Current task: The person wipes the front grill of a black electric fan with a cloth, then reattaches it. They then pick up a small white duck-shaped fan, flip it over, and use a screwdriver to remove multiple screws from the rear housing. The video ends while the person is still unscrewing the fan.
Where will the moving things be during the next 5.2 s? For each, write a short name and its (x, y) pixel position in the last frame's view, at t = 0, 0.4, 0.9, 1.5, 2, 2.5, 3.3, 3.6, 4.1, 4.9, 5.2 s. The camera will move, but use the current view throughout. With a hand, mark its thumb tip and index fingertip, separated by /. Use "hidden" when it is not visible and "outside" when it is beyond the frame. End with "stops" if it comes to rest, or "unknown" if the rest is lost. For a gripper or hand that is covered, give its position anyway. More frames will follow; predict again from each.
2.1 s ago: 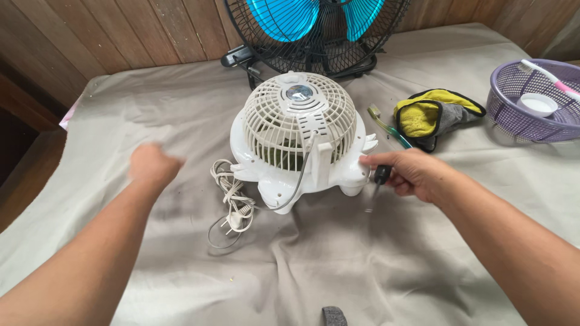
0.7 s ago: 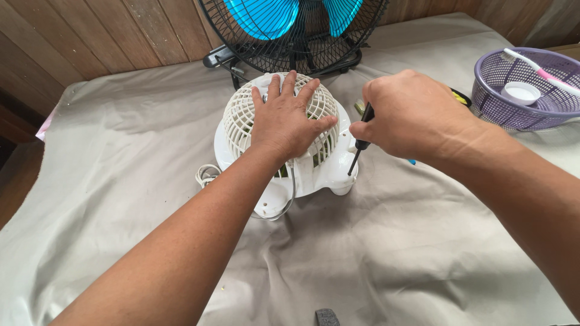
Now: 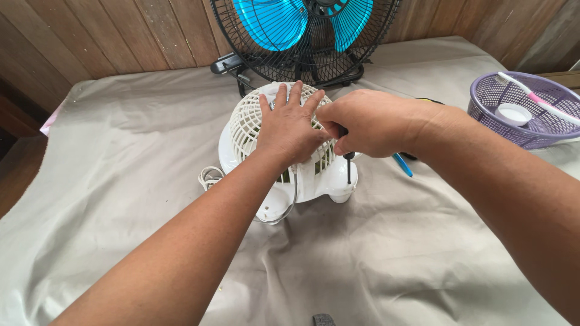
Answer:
black-handled screwdriver: (348, 152) (351, 150) (359, 156) (356, 170) (354, 154) (361, 153) (357, 154) (358, 152) (354, 150) (365, 143) (383, 132)
left hand: (337, 137)/(322, 91) (340, 132)/(322, 90) (341, 131)/(337, 107) (339, 132)/(335, 110) (334, 137)/(336, 107) (340, 132)/(336, 109) (339, 132)/(334, 109) (335, 133)/(332, 108) (339, 152)/(333, 107) (330, 157)/(331, 105) (330, 159)/(344, 133)
right hand: (340, 154)/(346, 141) (356, 153)/(330, 140) (348, 145)/(352, 123) (339, 148)/(349, 124) (358, 166)/(340, 144) (347, 143)/(352, 121) (345, 145)/(353, 128) (361, 155)/(330, 126) (342, 137)/(349, 121) (354, 124)/(374, 113) (380, 115)/(400, 107)

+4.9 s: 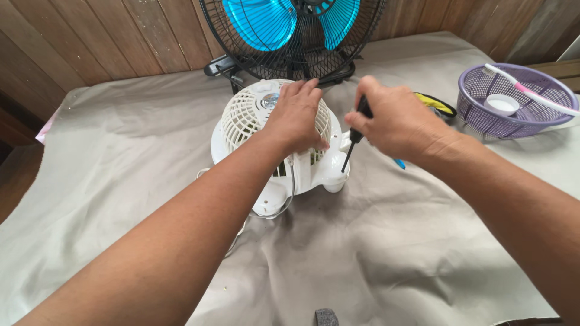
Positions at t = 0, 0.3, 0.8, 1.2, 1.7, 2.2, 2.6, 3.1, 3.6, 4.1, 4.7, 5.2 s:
small white duck-shaped fan: (279, 145) (282, 145) (287, 139) (291, 137) (293, 135) (285, 133) (277, 139) stops
black-handled screwdriver: (356, 135) (373, 124) (374, 130) (374, 131) (364, 133) (347, 139) (349, 144) (350, 126) (345, 132) (349, 131) (344, 136) (346, 127)
left hand: (324, 151)/(324, 101) (324, 153)/(337, 127) (328, 150)/(339, 125) (330, 148)/(340, 125) (331, 146)/(340, 123) (330, 142)/(337, 114) (353, 139)/(361, 111) (362, 142)/(354, 128) (353, 153)/(353, 135) (347, 144)/(362, 123) (349, 155)/(361, 130) (351, 145)/(354, 124)
right hand: (345, 117)/(364, 106) (370, 107)/(389, 99) (372, 116)/(386, 114) (365, 114)/(386, 117) (353, 119)/(374, 110) (333, 112)/(347, 96) (342, 115)/(356, 101) (351, 108)/(364, 95) (334, 113)/(346, 101) (348, 114)/(340, 109) (342, 121)/(340, 108) (343, 107)/(355, 98)

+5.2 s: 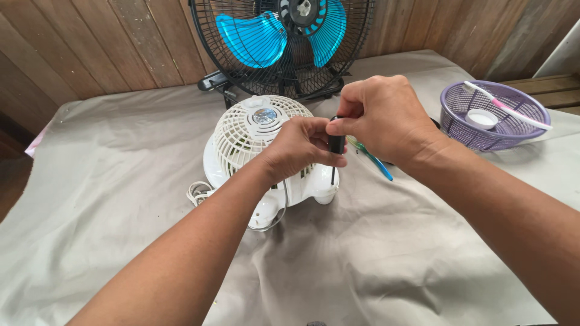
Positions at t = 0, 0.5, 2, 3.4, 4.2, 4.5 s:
right hand: (333, 128)/(344, 119) (330, 129)/(335, 120) (339, 129)/(329, 120) (346, 132)/(337, 121) (344, 139)/(335, 124) (341, 138)/(345, 126)

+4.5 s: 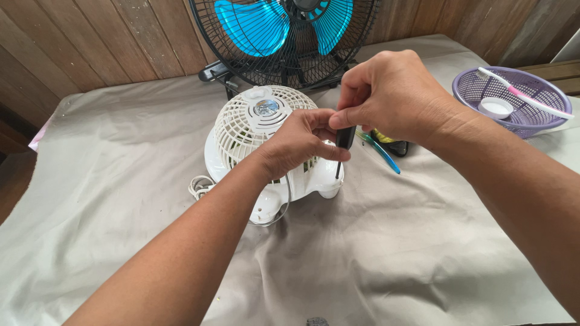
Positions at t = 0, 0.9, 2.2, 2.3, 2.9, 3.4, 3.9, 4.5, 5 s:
small white duck-shaped fan: (271, 149) (271, 149) (285, 143) (285, 143) (281, 145) (279, 146) (279, 144) (277, 144) (271, 145)
black-handled screwdriver: (343, 141) (348, 144) (377, 148) (369, 148) (352, 150) (359, 139) (360, 144) (338, 151) (327, 152)
left hand: (341, 157)/(350, 129) (329, 146)/(350, 120) (307, 156)/(308, 111) stops
right hand: (342, 126)/(347, 113) (352, 134)/(341, 121) (373, 138)/(381, 136) (366, 138)/(374, 137) (333, 135)/(357, 137) (353, 116)/(366, 125) (352, 123)/(366, 131) (326, 139)/(341, 133) (311, 137)/(332, 118)

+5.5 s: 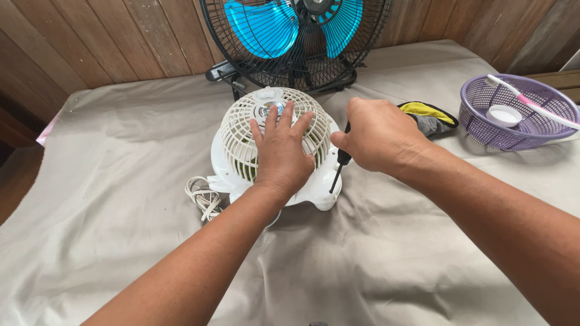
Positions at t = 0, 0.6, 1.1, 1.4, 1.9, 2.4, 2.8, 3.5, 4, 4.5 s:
small white duck-shaped fan: (277, 152) (274, 166) stops
black-handled screwdriver: (343, 157) (337, 161) (339, 157) (342, 157) (345, 156) (341, 159) (341, 162) (333, 164) stops
left hand: (309, 157)/(311, 113) (337, 172)/(336, 164) (337, 171)/(348, 143) (347, 166)/(352, 149) (348, 172)/(358, 149) (343, 174)/(356, 155) (336, 184)/(348, 157) (335, 180)/(347, 161) (344, 187)/(348, 168) (337, 183)/(340, 165)
right hand: (332, 140)/(355, 131) (317, 127)/(340, 126) (337, 142)/(336, 125) (337, 130)/(344, 117) (346, 136)/(344, 128) (343, 143)/(335, 129) (333, 147)/(332, 133) (324, 148)/(308, 125) (313, 154)/(312, 132) (324, 149)/(336, 129)

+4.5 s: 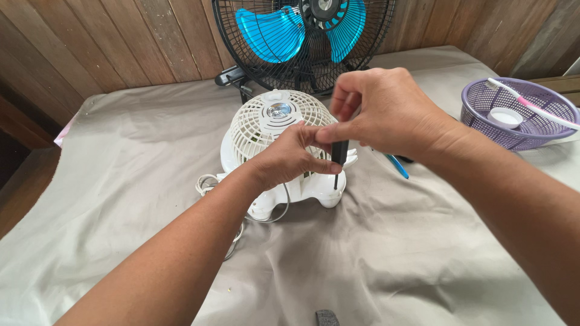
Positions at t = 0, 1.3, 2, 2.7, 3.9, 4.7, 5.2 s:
small white duck-shaped fan: (284, 152) (284, 152) (284, 152) (284, 152) (298, 151) stops
black-handled screwdriver: (339, 155) (338, 152) (336, 157) (406, 105) (371, 141) (413, 110) (369, 195)
left hand: (342, 172)/(345, 156) (346, 170)/(349, 153) (339, 176)/(350, 159) (308, 137)/(313, 118) (282, 124)/(243, 140) (328, 157)/(316, 124) (331, 152)/(322, 131)
right hand: (329, 139)/(341, 120) (326, 143)/(328, 116) (336, 143)/(321, 126) (445, 73)/(433, 79) (368, 151)/(369, 155) (385, 129)/(368, 143) (351, 174)/(347, 145)

